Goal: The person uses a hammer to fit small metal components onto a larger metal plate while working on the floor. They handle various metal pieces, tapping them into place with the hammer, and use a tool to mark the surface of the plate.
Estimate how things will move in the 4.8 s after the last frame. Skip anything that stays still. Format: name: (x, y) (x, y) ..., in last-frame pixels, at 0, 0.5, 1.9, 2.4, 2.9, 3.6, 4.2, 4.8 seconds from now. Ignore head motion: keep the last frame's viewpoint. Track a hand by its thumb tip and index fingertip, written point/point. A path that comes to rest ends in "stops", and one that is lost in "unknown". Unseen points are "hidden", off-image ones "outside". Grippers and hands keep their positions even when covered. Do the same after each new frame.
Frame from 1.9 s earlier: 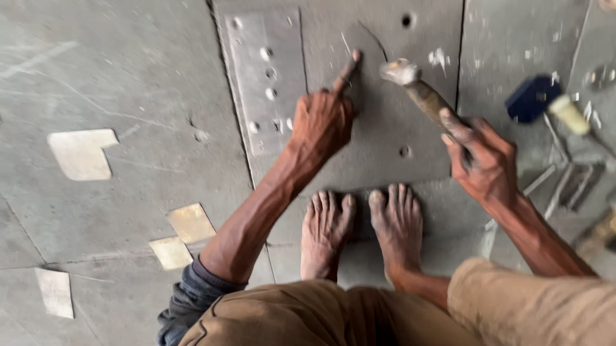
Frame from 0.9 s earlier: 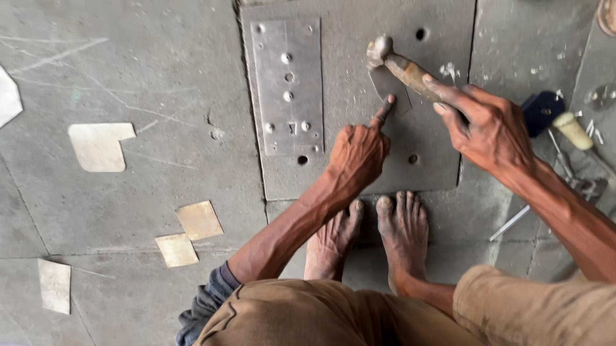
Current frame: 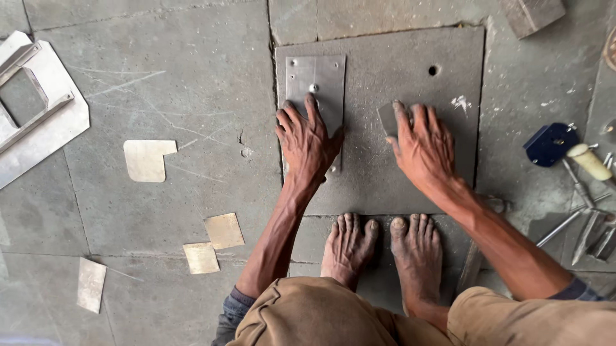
rectangular steel plate with holes and studs: (315, 111) (286, 99) (394, 166) (397, 165) (403, 167) (425, 177) (468, 177) (425, 142)
small tapered metal piece: (390, 119) (419, 156) (408, 163) (412, 155) (401, 152) hidden hidden hidden
left hand: (345, 129)/(307, 92) (281, 84)/(278, 85) (373, 137)/(383, 148) (375, 138)/(388, 148) (383, 145)/(381, 146) (396, 160)/(399, 151) (425, 193)/(426, 190) (402, 160)/(405, 161)
right hand: (391, 138)/(402, 103) (427, 159)/(434, 142) (412, 148)/(426, 116) (412, 207)/(434, 131) (399, 201)/(421, 128) (447, 188)/(454, 175) (466, 222)/(468, 202) (438, 179)/(433, 174)

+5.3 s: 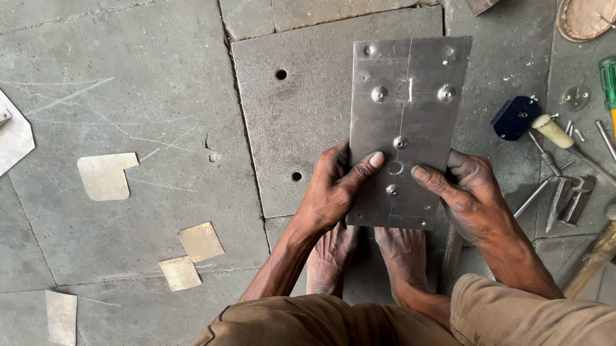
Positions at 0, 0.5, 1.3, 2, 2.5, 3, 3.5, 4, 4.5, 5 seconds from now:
rectangular steel plate with holes and studs: (403, 134) (404, 133) (402, 135) (352, 133) (343, 126) (368, 127) (373, 124) (373, 123) (375, 123) (378, 123)
thin marking stick: hidden hidden hidden hidden outside (507, 96) (382, 155) (387, 154) (385, 151) (392, 156)
left hand: (380, 156)/(383, 153) (379, 157)/(382, 160) (380, 158)/(381, 160) (341, 151)/(340, 157) (333, 150)/(322, 160) (353, 147)/(352, 149) (363, 145)/(364, 146) (363, 143)/(364, 143) (367, 146)/(367, 145) (369, 145)/(368, 145)
right hand: (418, 173)/(411, 165) (417, 172)/(412, 167) (413, 172)/(410, 168) outside outside (532, 117)/(530, 111) (404, 166)/(397, 151) (411, 167)/(408, 153) (410, 168)/(401, 152) (406, 167)/(404, 155)

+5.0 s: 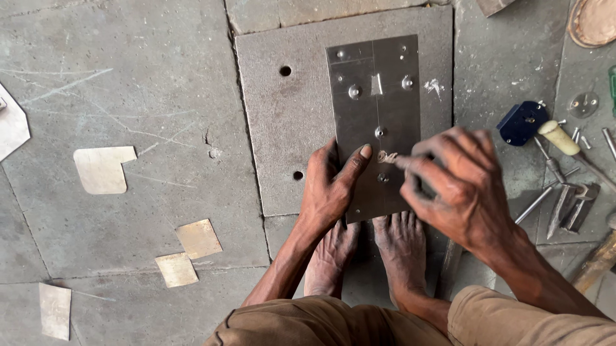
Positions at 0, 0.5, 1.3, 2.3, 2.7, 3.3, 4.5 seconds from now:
rectangular steel plate with holes and studs: (378, 127) (373, 124) (373, 124) (379, 129) (389, 131) (393, 133) (388, 131)
thin marking stick: (392, 161) (394, 150) (392, 156) (392, 140) (390, 140) (390, 155) (393, 159)
right hand: (405, 171)/(404, 159) (413, 162)/(412, 151) (409, 169)/(407, 157) (418, 156)/(412, 139) (404, 152)/(407, 141) (395, 150)/(398, 144) (405, 166)/(411, 156)

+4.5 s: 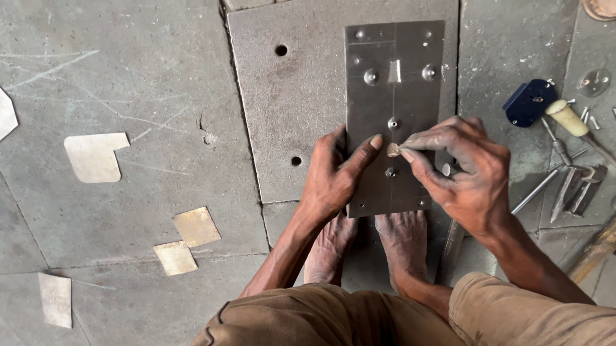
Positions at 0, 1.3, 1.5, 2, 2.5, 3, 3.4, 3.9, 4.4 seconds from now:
rectangular steel plate with holes and studs: (394, 118) (377, 110) (376, 111) (368, 109) (369, 108) (366, 108) (362, 100) (351, 102) (243, 96)
thin marking stick: (398, 148) (396, 145) (398, 141) (392, 164) (384, 158) (384, 160) (416, 135) (436, 126) (495, 115)
left hand: (378, 141)/(375, 142) (373, 132)/(374, 132) (373, 132)/(374, 132) (367, 128)/(368, 129) (369, 128)/(369, 130) (367, 126)/(368, 127) (356, 119)/(340, 118) (329, 113)/(320, 127) (205, 99)/(214, 121)
right hand: (411, 156)/(417, 145) (414, 144)/(417, 141) (412, 143)/(417, 138) (410, 165)/(416, 160) (395, 174)/(390, 162) (399, 172)/(395, 166) (431, 128)/(432, 125) (450, 131)/(455, 126) (511, 124)/(514, 115)

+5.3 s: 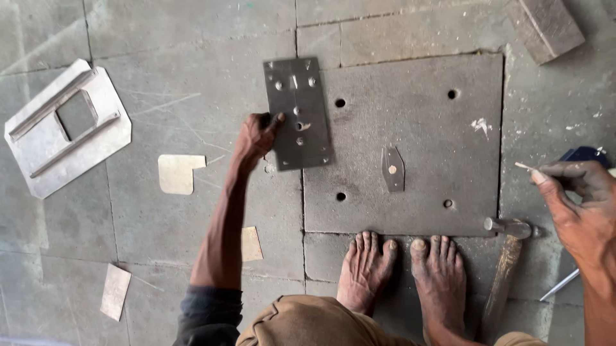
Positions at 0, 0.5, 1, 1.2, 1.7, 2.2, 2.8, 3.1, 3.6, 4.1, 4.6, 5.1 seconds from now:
ball-peen hammer with wooden handle: (504, 274) (504, 274) (504, 274) (504, 274) (504, 274) (504, 274) (504, 274) (504, 274) (504, 274) (504, 274) (504, 274) (487, 271)
rectangular steel plate with holes and studs: (297, 113) (329, 35) outside stops
small tapered metal piece: (393, 169) (393, 169) (393, 169) (393, 169) (393, 169) (381, 153) (359, 125) stops
thin marking stick: (525, 167) (509, 178) outside outside hidden hidden hidden hidden hidden hidden hidden hidden
steel center punch: (601, 264) (601, 264) (601, 264) (601, 264) (601, 264) hidden hidden hidden hidden (605, 255) (413, 181) (347, 90)
T-handle tap wrench: (594, 218) (594, 218) (594, 218) (594, 218) (594, 218) (594, 218) (594, 218) (594, 218) (589, 204) outside stops
left hand: (280, 109)/(283, 127) (319, 66)/(329, 73) (364, 159)/(371, 161) (325, 159)/(335, 164) (356, 162)/(348, 142) (377, 192)/(369, 141) (336, 143)/(332, 130) (340, 138)/(349, 115) (343, 142)/(335, 139) (333, 144)/(330, 140) (424, 198)/(426, 198) (362, 92)/(357, 94)
right hand: (542, 180)/(552, 182) (523, 190)/(531, 187) outside outside outside (569, 172)/(591, 170) (603, 277)/outside (550, 265)/(576, 255) (584, 216)/(601, 207) (587, 267)/outside (523, 276)/(540, 259) (505, 293)/(513, 288)

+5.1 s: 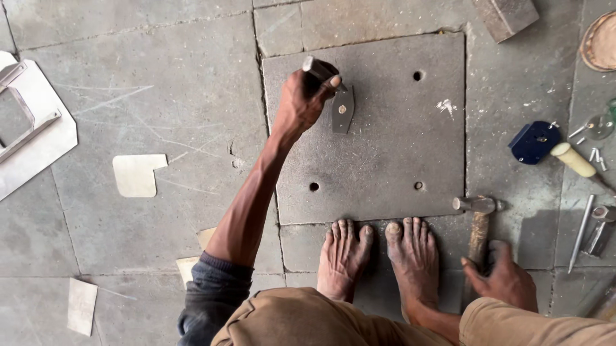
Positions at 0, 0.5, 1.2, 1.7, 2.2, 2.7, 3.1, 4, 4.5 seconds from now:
ball-peen hammer with wooden handle: (476, 250) (482, 237) (487, 131) (464, 124) (478, 151) (485, 177) (484, 175) (418, 182) (419, 194)
steel center punch: (322, 73) (332, 70) (337, 70) (340, 80) (317, 86) (328, 102) (333, 102) hidden hidden
left hand: (339, 75)/(332, 76) (340, 76)/(332, 79) (337, 79)/(336, 77) (341, 86)/(337, 84) (329, 91)/(329, 92) (339, 113)/(332, 114) (341, 113)/(334, 115) (373, 203)/(378, 178) (310, 142)/(308, 134)
right hand: (488, 261)/(493, 255) (475, 256)/(483, 249) (473, 151)/(496, 123) (449, 141)/(470, 93) (450, 162)/(463, 134) (439, 176)/(452, 158) (439, 178)/(440, 161) (455, 185)/(442, 186) (584, 204)/(604, 197)

